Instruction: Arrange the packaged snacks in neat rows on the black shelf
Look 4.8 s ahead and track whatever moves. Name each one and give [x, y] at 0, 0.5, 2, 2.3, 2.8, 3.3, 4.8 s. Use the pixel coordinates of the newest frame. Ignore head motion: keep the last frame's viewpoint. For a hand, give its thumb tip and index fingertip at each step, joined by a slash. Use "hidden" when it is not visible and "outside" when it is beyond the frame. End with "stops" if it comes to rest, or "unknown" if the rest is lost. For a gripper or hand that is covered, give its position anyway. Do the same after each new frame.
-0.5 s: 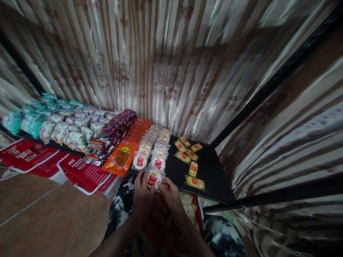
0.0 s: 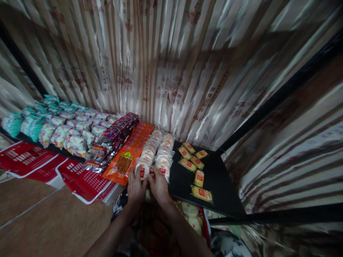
round white rice cracker packet: hidden hidden [174, 220] [169, 222] [165, 195] [163, 181] [162, 173]
left hand: [145, 176]/[140, 166] [146, 172]/[146, 165] [167, 231]/[165, 209] [165, 223]/[165, 218] [157, 198]/[157, 185] [157, 192]/[161, 181] [175, 245]/[179, 248]
right hand: [150, 175]/[148, 169] [164, 178]/[165, 169] [186, 217]/[182, 218] [179, 216]/[177, 213] [173, 199]/[173, 196] [168, 185]/[169, 180] [190, 240]/[191, 228]

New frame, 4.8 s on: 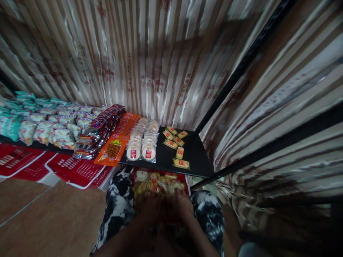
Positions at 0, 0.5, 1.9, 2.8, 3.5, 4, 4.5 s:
round white rice cracker packet: hidden hidden [156, 181] [150, 183] [131, 155] [135, 152] [135, 151]
left hand: [162, 202]/[165, 204] [160, 202]/[162, 196] [147, 193]/[153, 188] [144, 180]/[148, 170] [136, 159]/[128, 151] [137, 156]/[132, 147] [139, 156]/[131, 146]
right hand: [174, 198]/[175, 191] [168, 189]/[170, 191] [162, 182]/[164, 177] [154, 180]/[154, 176] [137, 155]/[138, 154] [151, 157]/[153, 149] [151, 157]/[153, 149]

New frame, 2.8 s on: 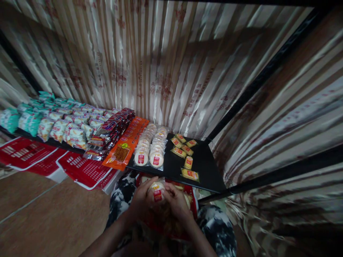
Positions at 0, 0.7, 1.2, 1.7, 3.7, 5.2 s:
round white rice cracker packet: [157, 193] [139, 161] [142, 158] stops
round white rice cracker packet: hidden hidden hidden hidden [161, 194] [157, 161]
left hand: [151, 189]/[155, 178] [143, 165]/[136, 156] [145, 162]/[140, 152] [146, 162]/[140, 151] [153, 207]/[156, 197] [154, 172]/[157, 166]
right hand: [162, 190]/[162, 185] [145, 162]/[146, 160] [158, 164]/[161, 156] [159, 164]/[161, 156] [166, 199]/[161, 196] [162, 167]/[162, 165]

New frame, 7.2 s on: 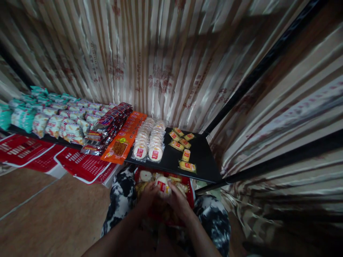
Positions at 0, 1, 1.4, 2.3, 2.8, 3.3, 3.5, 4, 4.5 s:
round white rice cracker packet: [162, 186] [154, 164] [155, 157] stops
round white rice cracker packet: hidden hidden hidden hidden [165, 186] [158, 181] [156, 186] [145, 178] [136, 158]
left hand: [159, 185]/[160, 184] [149, 169]/[149, 159] [151, 165]/[154, 158] [155, 186]/[160, 180] [154, 194]/[158, 194] [154, 184]/[152, 181] [148, 182]/[143, 170] [138, 174]/[141, 173] [139, 160]/[129, 150]
right hand: [169, 182]/[162, 181] [159, 163]/[160, 161] [160, 159]/[163, 154] [170, 183]/[169, 181] [171, 189]/[169, 187] [165, 181]/[163, 182] [162, 182]/[160, 184] [149, 177]/[149, 174] [149, 157]/[151, 151]

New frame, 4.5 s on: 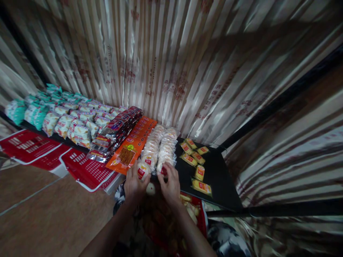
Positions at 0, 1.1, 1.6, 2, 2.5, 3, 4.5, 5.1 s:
round white rice cracker packet: [143, 171] [151, 164] [147, 165] stops
round white rice cracker packet: hidden hidden hidden hidden [184, 209] [174, 216] [165, 175] [165, 171]
left hand: [148, 174]/[137, 161] [152, 166]/[147, 157] [150, 185]/[150, 176] [154, 212]/[159, 209] [153, 212]/[159, 212] [165, 212]/[160, 199] [162, 186]/[164, 177] [163, 181]/[165, 172]
right hand: [160, 173]/[162, 165] [164, 172]/[169, 163] [178, 200]/[175, 195] [184, 217]/[189, 210] [187, 209]/[185, 202] [181, 211]/[177, 203] [169, 179]/[170, 173] [170, 174]/[172, 167]

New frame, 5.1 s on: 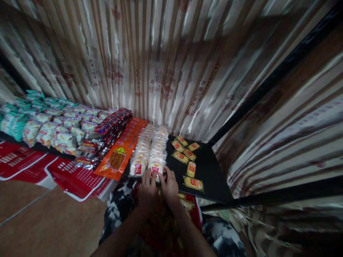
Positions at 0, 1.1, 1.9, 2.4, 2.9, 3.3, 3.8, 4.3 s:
round white rice cracker packet: hidden hidden [166, 220] [149, 228] [146, 219] [146, 213] [136, 189] [136, 173]
left hand: [154, 182]/[156, 172] [159, 234]/[165, 233] [156, 217]/[152, 202] [145, 223]/[139, 222] [140, 222]/[135, 212] [148, 217]/[141, 196] [137, 198]/[130, 181] [136, 178]/[131, 165]
right hand: [161, 173]/[163, 167] [181, 218]/[186, 214] [169, 214]/[166, 209] [159, 225]/[160, 211] [153, 226]/[154, 216] [152, 219]/[153, 212] [142, 189]/[145, 187] [150, 175]/[151, 166]

